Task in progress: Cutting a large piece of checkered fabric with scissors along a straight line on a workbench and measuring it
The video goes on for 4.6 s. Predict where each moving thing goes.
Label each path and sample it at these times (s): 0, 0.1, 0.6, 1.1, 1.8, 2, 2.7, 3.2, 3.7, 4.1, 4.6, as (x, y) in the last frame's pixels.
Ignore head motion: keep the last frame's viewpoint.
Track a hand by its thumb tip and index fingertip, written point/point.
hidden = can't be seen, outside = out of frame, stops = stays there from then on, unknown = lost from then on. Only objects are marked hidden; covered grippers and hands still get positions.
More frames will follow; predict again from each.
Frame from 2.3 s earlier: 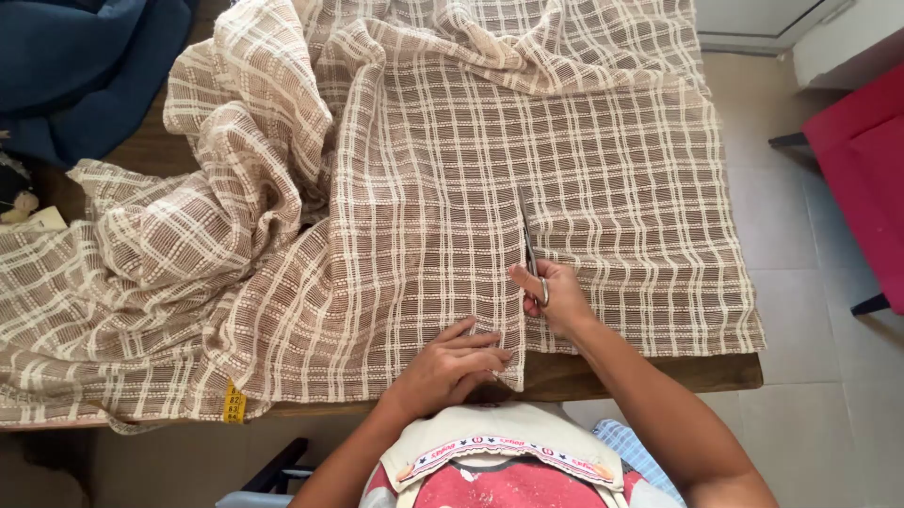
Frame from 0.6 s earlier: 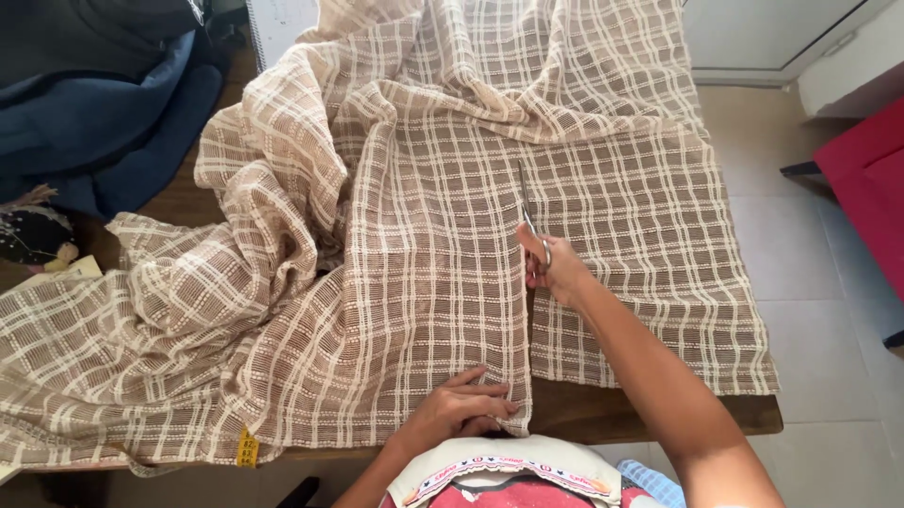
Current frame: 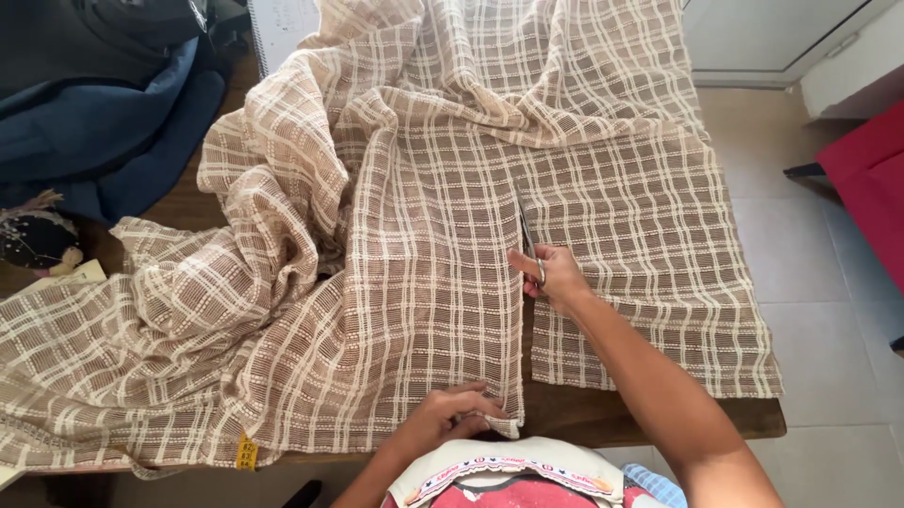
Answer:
metal scissors: (530, 243) (527, 236) (525, 226) (615, 258) (694, 355) (567, 372) (556, 370) (504, 302) (504, 295) (504, 305) (501, 280)
brown and white checkered fabric: (431, 250) (430, 248) (430, 247) (433, 245) (439, 257) (442, 265) (436, 261) (436, 262) (434, 258) stops
left hand: (488, 423)/(497, 418) (488, 424)/(499, 419) (490, 426)/(491, 426) (501, 349)/(490, 283) (449, 376)/(478, 335) (526, 335)/(496, 265) (455, 322)/(479, 287) (472, 324)/(480, 292) (476, 323)/(484, 297) (473, 324)/(486, 301) (482, 328)/(489, 302)
right hand: (514, 254)/(516, 260) (527, 257)/(523, 249) (507, 235)/(516, 238) (578, 300)/(605, 289) (661, 392)/(690, 386) (577, 405)/(573, 419) (561, 399)/(565, 416) (501, 316)/(496, 336) (500, 309)/(497, 330) (490, 320)/(501, 338) (489, 297)/(500, 314)

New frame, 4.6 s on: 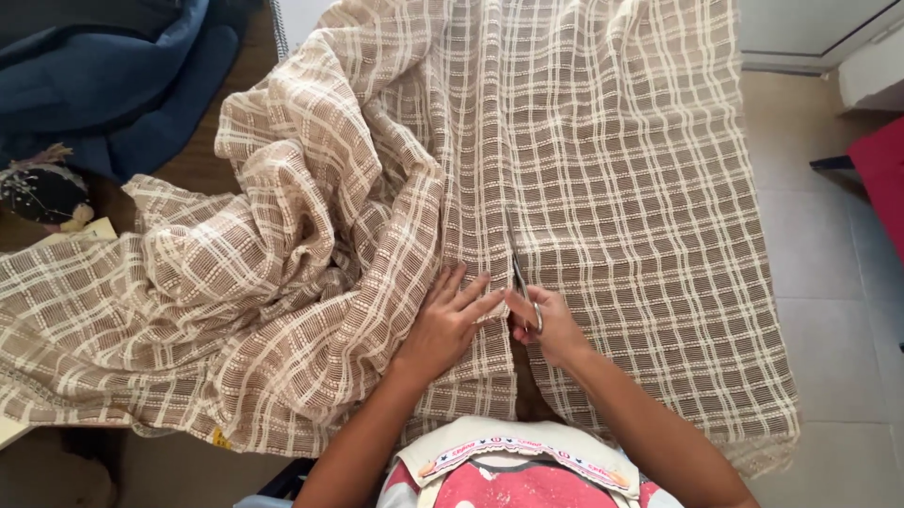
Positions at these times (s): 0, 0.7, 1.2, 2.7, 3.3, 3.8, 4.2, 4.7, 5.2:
metal scissors: (518, 274) (517, 248) (520, 250) (507, 213) (503, 210) (505, 202) (517, 220) (703, 163) (634, 226)
brown and white checkered fabric: (449, 243) (449, 244) (449, 243) (442, 236) (442, 235) (443, 237) (448, 234) (453, 218) (448, 218)
left hand: (494, 321)/(504, 296) (494, 321)/(503, 298) (493, 320)/(499, 298) (476, 257)/(478, 241) (474, 259)/(480, 240) (476, 260)/(481, 245) (463, 251)/(466, 241) (491, 184)/(473, 143) (492, 195)/(491, 182)
right hand: (505, 290)/(513, 308) (514, 253)/(511, 279) (509, 260)/(517, 279) (493, 219)/(498, 242) (492, 217)/(499, 235) (485, 203)/(499, 226) (498, 233)/(516, 252) (666, 190)/(711, 176) (607, 235)/(610, 229)

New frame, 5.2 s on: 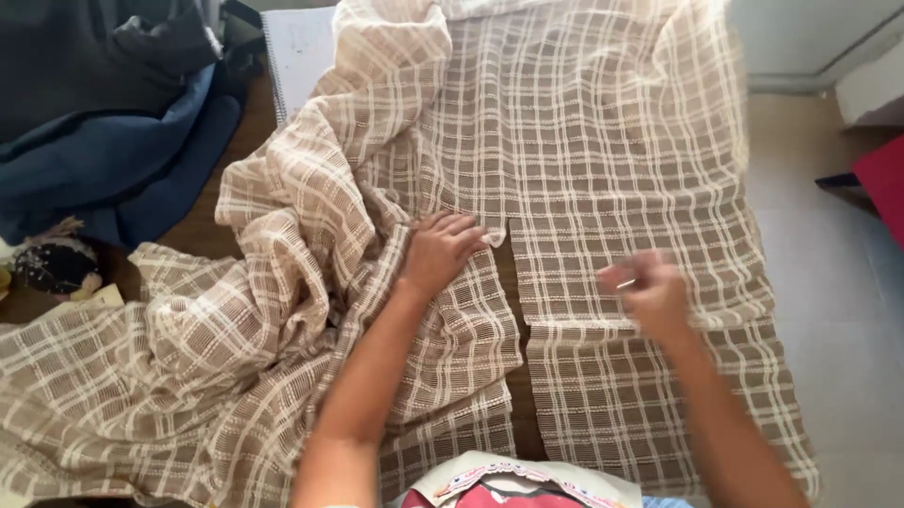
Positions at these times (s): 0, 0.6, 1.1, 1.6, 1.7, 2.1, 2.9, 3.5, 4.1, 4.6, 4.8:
metal scissors: (631, 275) (509, 244) (507, 243) (507, 228) (505, 231) (504, 213) (506, 190) (503, 187) (502, 179) (503, 156) (504, 150)
brown and white checkered fabric: (445, 271) (436, 257) (437, 258) (435, 257) (436, 257) (436, 255) (436, 252) (435, 253) (436, 249) (437, 244) (439, 241)
left hand: (487, 246)/(486, 233) (483, 245)/(487, 233) (482, 245)/(485, 235) (479, 244)/(483, 235) (479, 243)/(481, 235) (476, 241)/(478, 235) (476, 241)/(474, 236) (467, 237)/(461, 235) (465, 232)/(458, 232) stops
right hand: (604, 285)/(607, 278) (494, 249)/(497, 273) (491, 249)/(500, 271) (496, 229)/(498, 256) (490, 235)/(498, 258) (490, 219)/(496, 240) (495, 192)/(498, 220) (482, 193)/(495, 216) (483, 179)/(497, 202) (495, 157)/(498, 186) (494, 150)/(498, 181)

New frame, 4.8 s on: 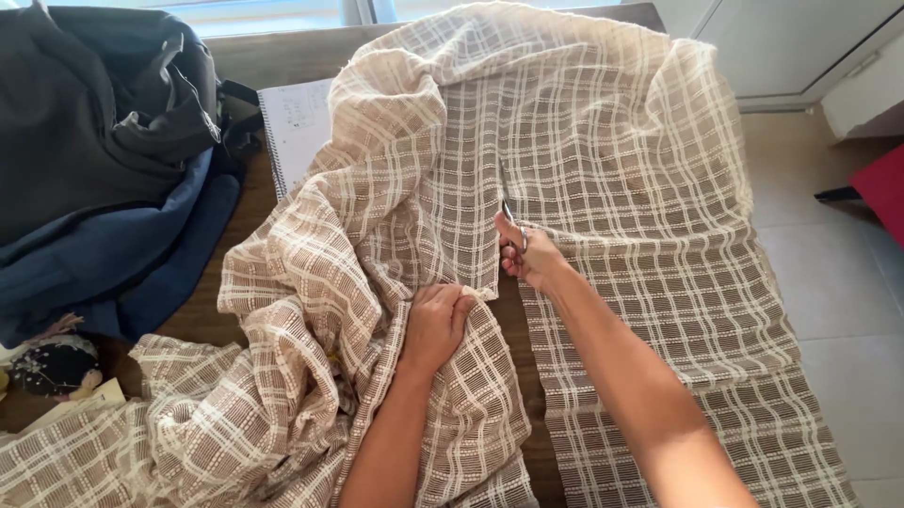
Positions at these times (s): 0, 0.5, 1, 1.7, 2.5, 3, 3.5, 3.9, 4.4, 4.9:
metal scissors: (508, 213) (519, 235) (670, 343) (632, 391) (545, 330) (543, 342) (543, 309) (544, 317) (544, 287) (541, 292)
brown and white checkered fabric: (449, 313) (452, 312) (464, 325) (465, 348) (459, 351) (455, 354) (455, 350) stops
left hand: (472, 300)/(463, 303) (463, 293)/(453, 303) (518, 363)/(521, 374) (528, 388)/(529, 321) (504, 357)/(511, 349) stops
right hand: (499, 215)/(505, 243) (497, 255)/(518, 270) (667, 382)/(673, 339) (652, 442)/(627, 444) (539, 338)/(538, 362) (522, 354)/(532, 370) (533, 311)/(537, 336) (525, 327)/(537, 345) (540, 287)/(542, 315) (525, 301)/(538, 322)

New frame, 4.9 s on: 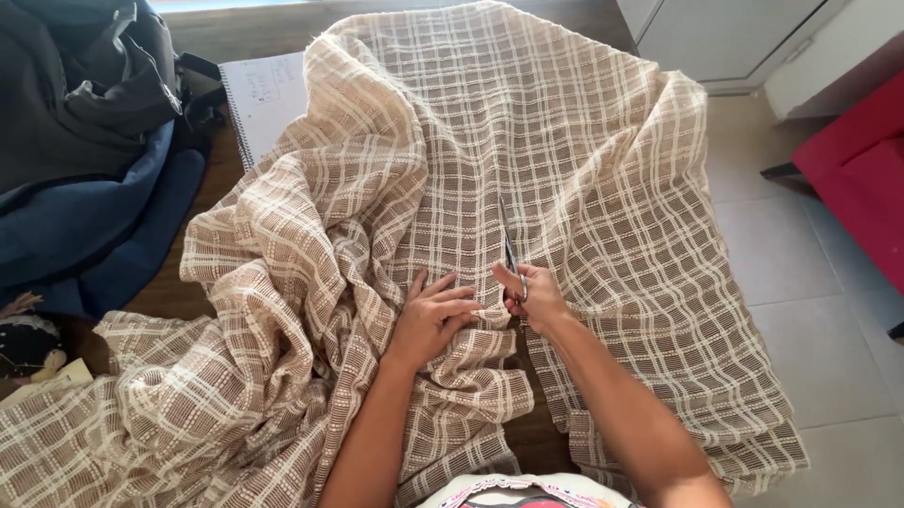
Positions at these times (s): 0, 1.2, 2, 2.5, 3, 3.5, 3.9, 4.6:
metal scissors: (510, 254) (512, 236) (516, 243) (526, 259) (524, 279) (503, 220) (501, 224) (501, 211)
brown and white checkered fabric: (431, 306) (433, 303) (434, 301) (441, 292) (432, 286) stops
left hand: (475, 317)/(481, 308) (476, 316)/(478, 308) (470, 289)/(461, 268) (464, 287)/(398, 220) (467, 250)/(472, 246) (466, 255)/(473, 253) (474, 259)/(476, 253) (476, 261)/(476, 255)
right hand: (495, 263)/(508, 283) (502, 240)/(513, 261) (495, 249)/(509, 264) (522, 271)/(526, 293) (512, 291)/(525, 313) (498, 221)/(496, 252) (484, 225)/(497, 250) (485, 207)/(498, 235)

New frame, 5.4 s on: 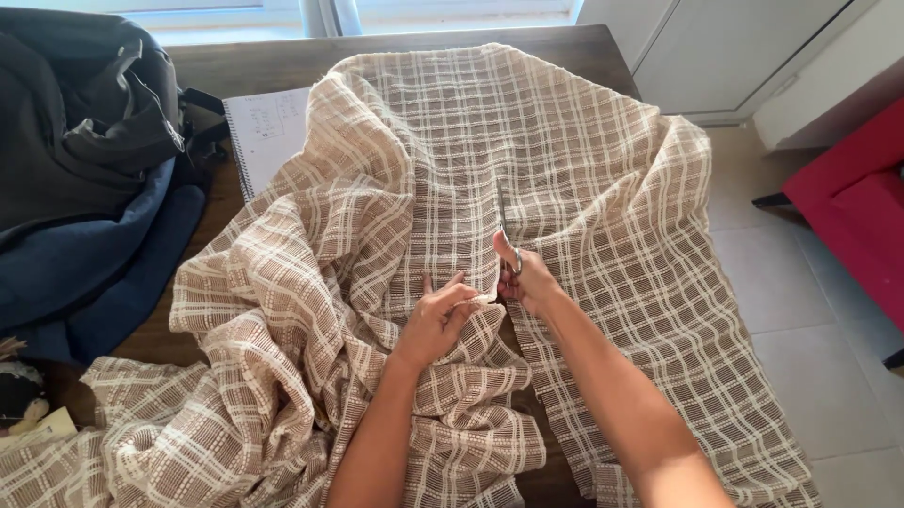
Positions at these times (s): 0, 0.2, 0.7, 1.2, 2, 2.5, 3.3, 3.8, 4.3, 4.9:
metal scissors: (506, 236) (506, 244) (506, 221) (508, 232) (507, 218) (505, 202) (508, 208) (504, 195) (501, 211) (518, 271)
brown and white checkered fabric: (431, 327) (430, 327) (431, 323) (432, 322) (431, 314) (429, 310) (430, 308) (429, 306) (428, 310) (430, 318)
left hand: (477, 308)/(478, 303) (477, 308)/(476, 304) (477, 309)/(476, 303) (477, 310)/(477, 307) (476, 312)/(477, 313) (472, 313)/(477, 312) (470, 310)/(473, 314) (463, 303)/(466, 308) (485, 358)/(473, 332) (475, 320)/(433, 247)
right hand: (496, 232)/(503, 266) (490, 242)/(504, 268) (497, 222)/(505, 253) (495, 231)/(511, 254) (488, 220)/(506, 242) (492, 202)/(509, 226) (490, 208)/(510, 229) (492, 197)/(504, 223) (485, 212)/(500, 233) (504, 283)/(519, 299)

